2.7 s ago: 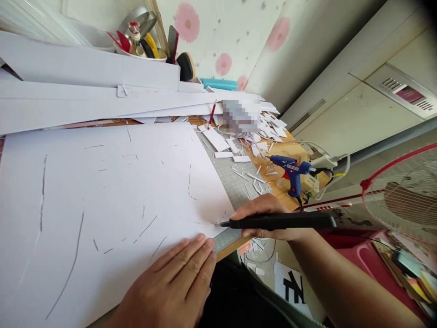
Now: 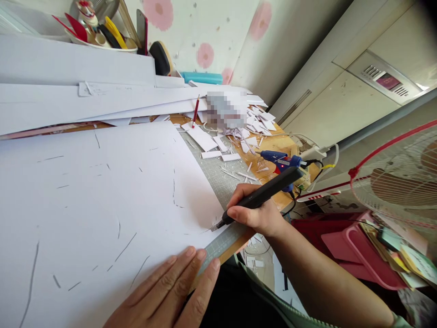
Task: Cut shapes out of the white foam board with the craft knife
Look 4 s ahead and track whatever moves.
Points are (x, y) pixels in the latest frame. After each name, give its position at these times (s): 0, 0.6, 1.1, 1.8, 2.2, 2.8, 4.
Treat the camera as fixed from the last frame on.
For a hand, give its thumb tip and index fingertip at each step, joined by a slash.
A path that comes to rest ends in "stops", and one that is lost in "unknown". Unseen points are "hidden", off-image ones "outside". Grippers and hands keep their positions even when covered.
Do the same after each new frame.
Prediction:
black craft knife: (259, 196) (248, 179) (245, 179) (235, 173) (237, 173) (230, 172) (207, 160)
right hand: (225, 213)/(232, 213) (225, 202)/(230, 200) (223, 197)/(228, 185) (222, 173)/(232, 166) (224, 162)/(233, 154) (214, 165)/(224, 155) (190, 162)/(195, 151)

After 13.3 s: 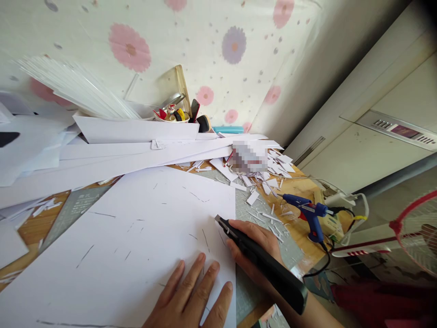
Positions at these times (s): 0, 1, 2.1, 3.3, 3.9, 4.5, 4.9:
black craft knife: (261, 261) (272, 288) (256, 255) (269, 293) (285, 327) outside (289, 276)
right hand: (232, 241)/(229, 226) (239, 264)/(236, 244) (228, 238)/(226, 223) (238, 266)/(236, 248) (251, 288)/(246, 270) (270, 325)/(268, 305) (252, 258)/(252, 239)

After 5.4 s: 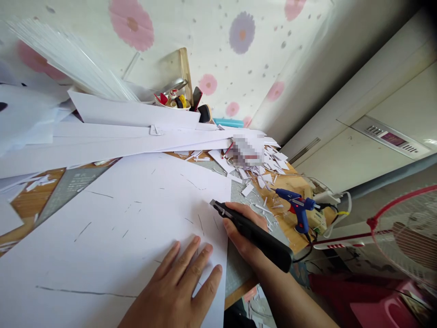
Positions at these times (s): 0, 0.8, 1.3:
black craft knife: (251, 232) (254, 241) (268, 277)
left hand: (200, 304)/(222, 271) outside/(218, 266) outside/(217, 266)
right hand: (227, 220)/(225, 208) (228, 228)/(225, 216) (238, 255)/(234, 240)

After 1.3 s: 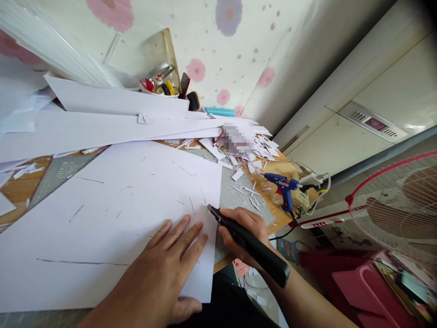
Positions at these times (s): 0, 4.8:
black craft knife: (249, 242) (286, 234)
right hand: (224, 227)/(219, 215) (218, 215)/(208, 194)

